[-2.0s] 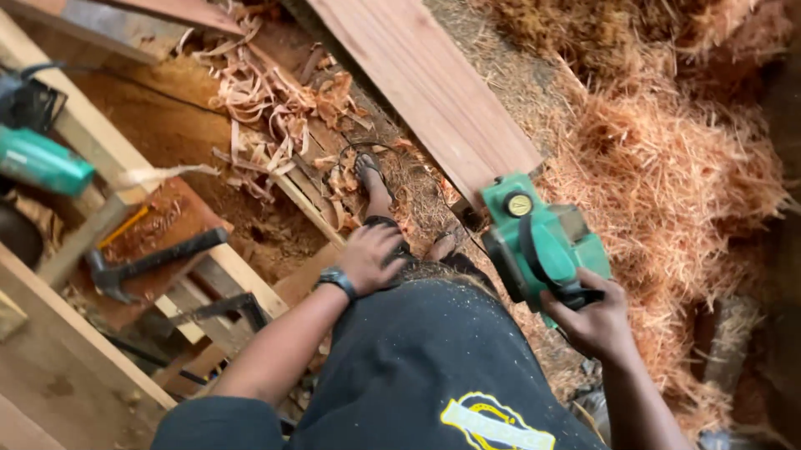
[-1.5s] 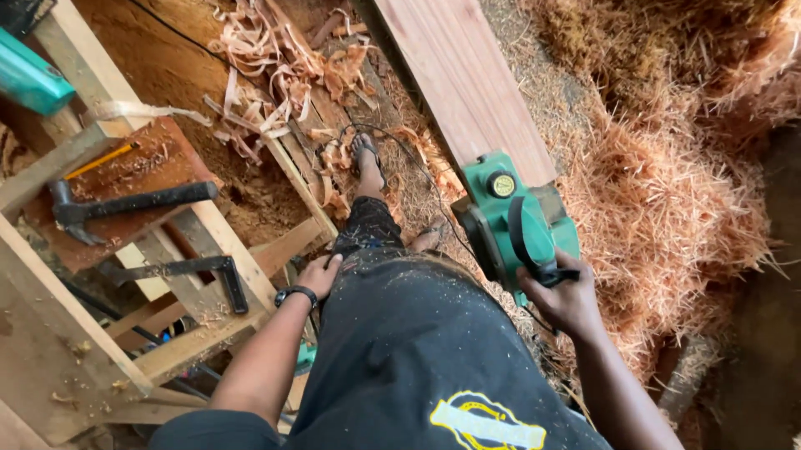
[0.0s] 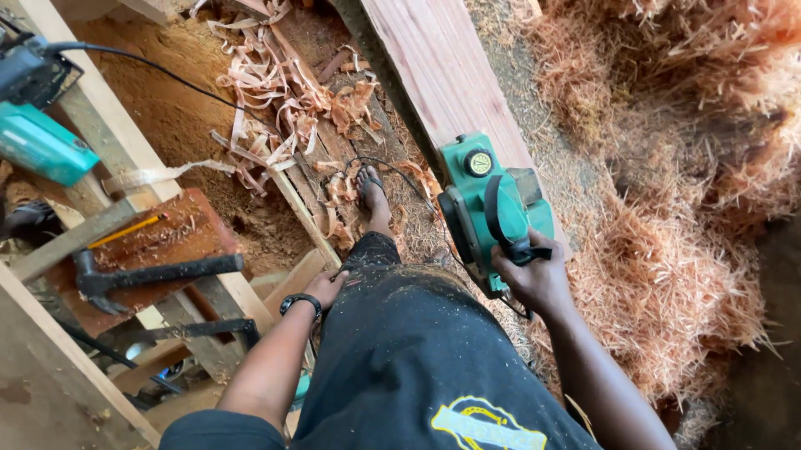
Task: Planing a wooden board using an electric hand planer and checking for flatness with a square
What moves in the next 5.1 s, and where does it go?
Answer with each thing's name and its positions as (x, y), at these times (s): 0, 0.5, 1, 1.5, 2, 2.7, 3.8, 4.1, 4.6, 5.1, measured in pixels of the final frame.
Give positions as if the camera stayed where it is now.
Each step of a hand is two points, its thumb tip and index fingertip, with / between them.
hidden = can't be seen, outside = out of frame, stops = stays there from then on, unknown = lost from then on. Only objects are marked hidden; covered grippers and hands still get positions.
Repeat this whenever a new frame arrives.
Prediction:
green electric hand planer: (493, 212) (469, 154) (442, 95) (397, 20) outside (725, 405) (678, 395) (664, 383) (650, 377) (647, 375)
long pinkish wooden board: (448, 87) (448, 87) (448, 87) (448, 87) (448, 87) (448, 87) outside outside outside (442, 25)
left hand: (349, 271)/(342, 273) (343, 257)/(336, 263) (359, 226)/(355, 237) (483, 262)/(493, 256) (441, 243)/(456, 254) (522, 287)/(542, 228) (388, 447)/(483, 400) (383, 412)/(467, 353) (392, 432)/(485, 359) (376, 410)/(479, 343)
right hand: (498, 252)/(503, 252) (470, 197)/(477, 200) (445, 138)/(451, 144) (400, 57)/(403, 67) outside (722, 437)/(727, 444) (674, 416)/(675, 413) (663, 400)/(664, 406) (654, 397)/(651, 396) (652, 395)/(646, 394)

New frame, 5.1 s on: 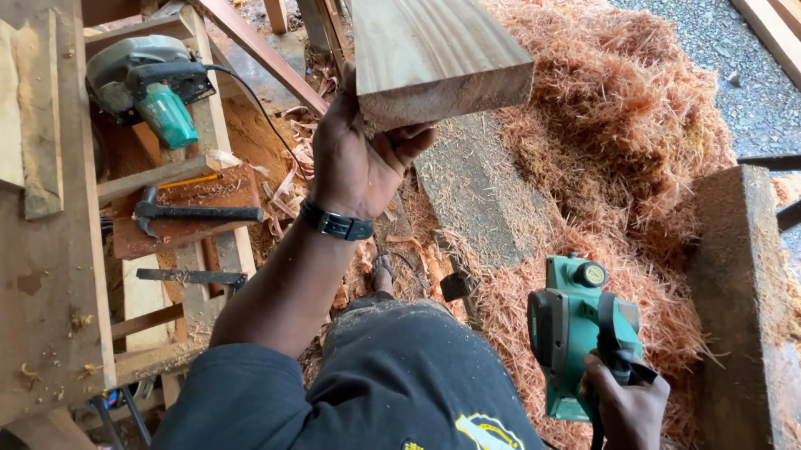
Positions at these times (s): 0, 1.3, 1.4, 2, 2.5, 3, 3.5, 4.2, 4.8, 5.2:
green electric hand planer: (584, 337) (510, 323) (496, 309) (472, 251) (449, 177) (507, 315) (492, 262) (449, 127) (482, 302) (466, 249)
long pinkish wooden board: (428, 44) (436, 185) stops
left hand: (346, 78)/(404, 72) (412, 233)/(396, 250) (389, 247)/(406, 270) (362, 316)/(346, 319) (359, 310)/(343, 312) (358, 309)/(348, 309) (348, 307)/(340, 308) (342, 302)/(337, 304) (352, 310)/(344, 310) (346, 309)/(337, 311)
right hand: (590, 358)/(587, 361) (509, 363)/(519, 364) (494, 347)/(503, 350) (468, 278)/(475, 282) (442, 187)/(447, 192) (501, 353)/(513, 356) (485, 293)/(494, 294) (441, 137)/(444, 137) (478, 342)/(488, 344) (458, 270)/(468, 279)

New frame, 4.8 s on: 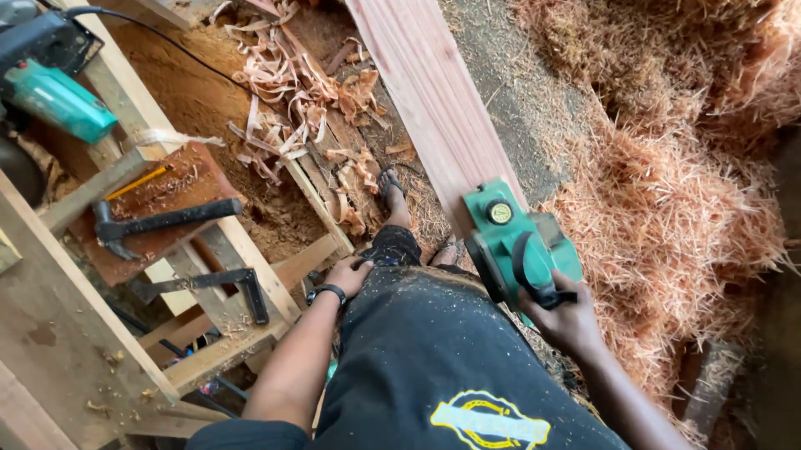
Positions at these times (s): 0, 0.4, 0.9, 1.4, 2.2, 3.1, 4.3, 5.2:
green electric hand planer: (518, 250) (492, 196) (427, 66) (512, 242) (457, 152) (549, 261) (465, 37) (651, 253)
long pinkish wooden board: (432, 106) (432, 106) (432, 106) (432, 106) (432, 106) (432, 106) (432, 106) outside
left hand: (374, 260)/(365, 257) (367, 261)/(358, 259) (360, 263)/(354, 265) (374, 265)/(363, 262) (367, 266)/(360, 265) (378, 254)/(368, 253) (427, 199)/(433, 205) (245, 288)/(156, 140)
right hand: (519, 297)/(531, 297) (486, 225)/(499, 232) (421, 77)/(435, 88) (513, 276)/(528, 284) (453, 172)/(463, 180) (548, 301)/(561, 301) (471, 57)/(490, 66) (653, 273)/(650, 293)

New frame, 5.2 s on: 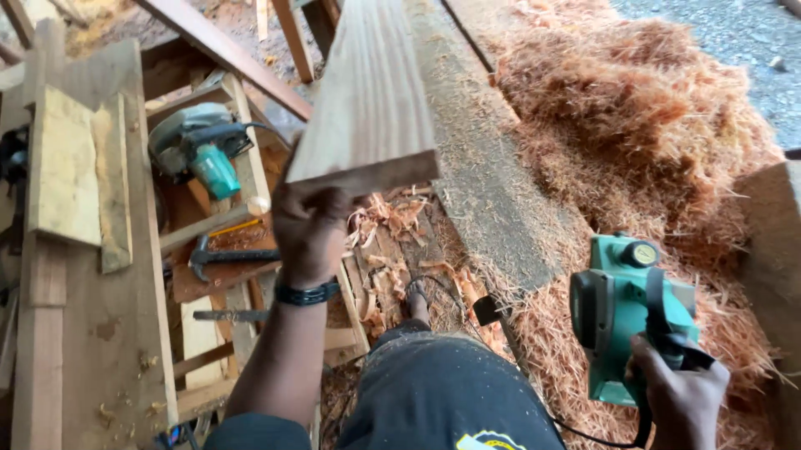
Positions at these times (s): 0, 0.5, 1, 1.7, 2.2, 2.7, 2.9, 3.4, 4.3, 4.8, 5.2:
green electric hand planer: (632, 319) (618, 327) (612, 329) (619, 330) (623, 331) (621, 340) (625, 341) (547, 349) (469, 224) (553, 337) (529, 299)
long pinkish wooden board: (369, 75) (372, 68) (364, 82) (397, 87) (436, 89) (444, 116) (463, 171) (471, 161) stops
left hand: (341, 199)/(318, 139) (309, 184)/(307, 181) (322, 177)/(307, 173) (387, 171)/(339, 116) (445, 164)/(367, 100) (469, 211)/(407, 129) (502, 296)/(459, 231) (483, 321)/(465, 262) (396, 371)/(396, 377) (400, 359)/(379, 355) (400, 348)/(379, 345)
right hand: (637, 338)/(638, 358) (618, 348)/(621, 358) (613, 348)/(619, 353) (622, 348)/(624, 355) (623, 350)/(630, 379) (627, 356)/(632, 378) (634, 366)/(637, 378) (551, 387)/(556, 384) (457, 237)/(467, 241) (554, 373)/(566, 375) (528, 330)/(539, 334)

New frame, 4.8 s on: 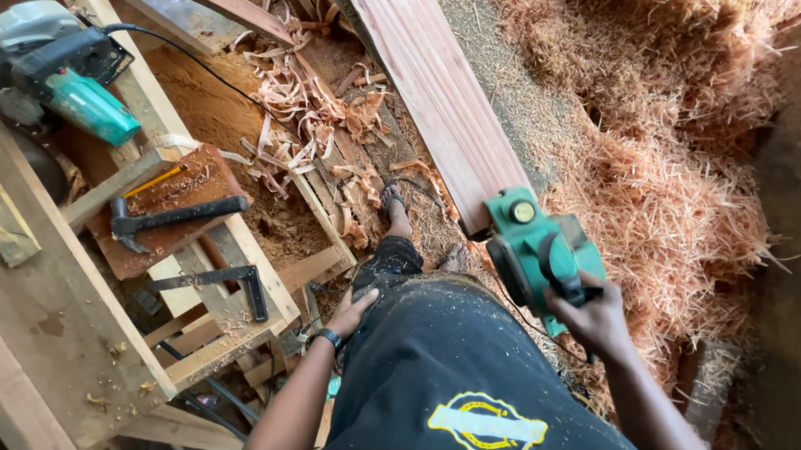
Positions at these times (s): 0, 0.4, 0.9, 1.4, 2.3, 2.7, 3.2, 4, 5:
green electric hand planer: (542, 257) (515, 221) (492, 113) (562, 256) (478, 115) (557, 164) (664, 267) (629, 262) (623, 265)
long pinkish wooden board: (441, 106) (441, 106) (441, 106) (441, 106) (441, 106) (441, 106) (398, 90) outside outside
left hand: (383, 290)/(361, 283) (381, 280)/(359, 275) (370, 277)/(355, 273) (373, 267)/(357, 265) (383, 235)/(379, 239) (447, 201)/(457, 209) (440, 208)/(441, 203) (333, 163)/(303, 125) (351, 167)/(322, 128)
right hand: (544, 294)/(556, 295) (516, 255)/(528, 258) (498, 135)/(512, 136) (567, 298)/(578, 296) (478, 126)/(487, 135) (569, 191)/(583, 197) (668, 295)/(669, 313) (639, 286)/(641, 290) (628, 284)/(636, 295)

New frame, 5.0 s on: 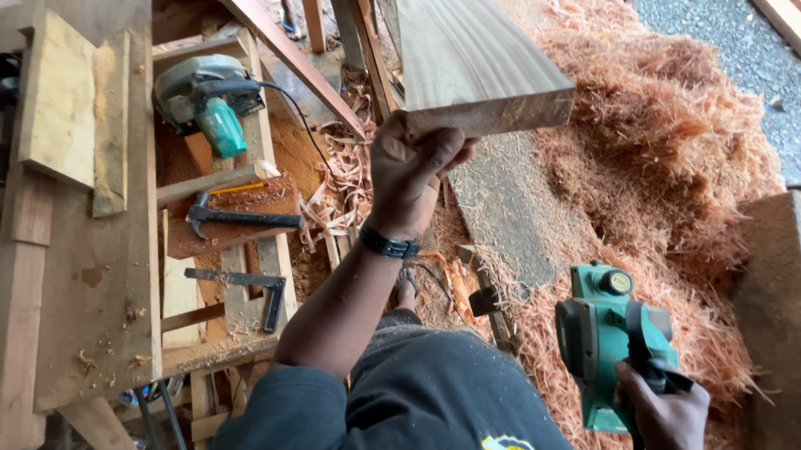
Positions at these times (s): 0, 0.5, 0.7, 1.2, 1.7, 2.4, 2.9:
green electric hand planer: (616, 345) (616, 340) (618, 340) (512, 282) (485, 167) (480, 98) (554, 248)
long pinkish wooden board: (473, 53) (486, 84) (468, 133) (451, 97) stops
left hand: (453, 147)/(442, 124) (468, 213)/(480, 194) (469, 251)/(457, 274) (433, 256)/(415, 257) (387, 300)/(379, 315) (384, 277)/(378, 291) (426, 233)/(419, 238)
right hand: (620, 363)/(626, 377) (622, 357)/(630, 370) (613, 362)/(617, 374) (510, 302)/(514, 308) (487, 176)/(492, 182) (481, 93)/(483, 94) (572, 265)/(574, 259)

